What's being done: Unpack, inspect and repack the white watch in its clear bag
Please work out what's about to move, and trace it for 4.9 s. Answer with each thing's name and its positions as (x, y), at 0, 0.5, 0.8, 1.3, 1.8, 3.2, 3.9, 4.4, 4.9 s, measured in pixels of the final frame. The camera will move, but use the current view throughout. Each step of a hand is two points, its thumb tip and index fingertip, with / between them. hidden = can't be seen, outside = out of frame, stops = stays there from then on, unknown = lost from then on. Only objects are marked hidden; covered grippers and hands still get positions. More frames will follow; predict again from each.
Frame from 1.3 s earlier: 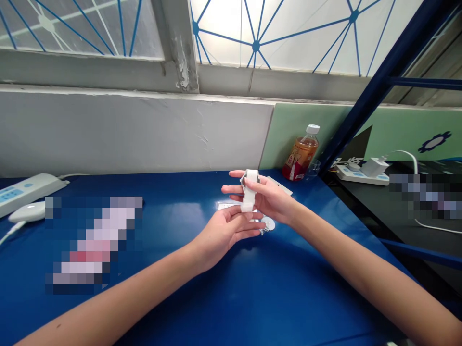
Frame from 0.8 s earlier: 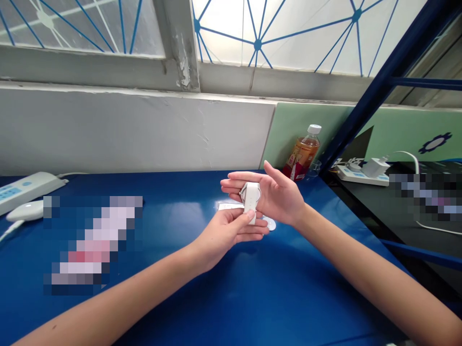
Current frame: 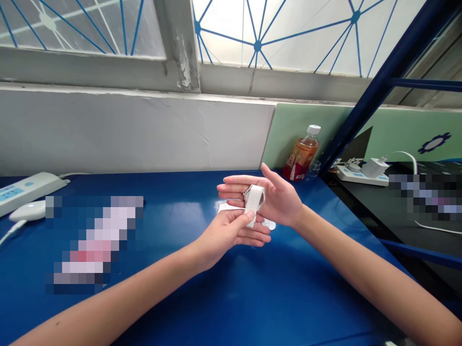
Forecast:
white watch: (253, 200) (255, 201) (266, 204) (262, 207) (261, 213) (257, 216) hidden hidden hidden
left hand: (259, 211)/(266, 224) (250, 204)/(252, 212) (245, 228)/(246, 202) (246, 226)/(245, 206) (246, 227)/(245, 208) stops
right hand: (260, 162)/(228, 183) (261, 196)/(254, 189) (274, 197)/(267, 193) (271, 198)/(263, 200) (269, 215)/(262, 207) (273, 217)/(255, 200) (264, 220)/(252, 214) (260, 227)/(245, 215) (254, 228)/(244, 217)

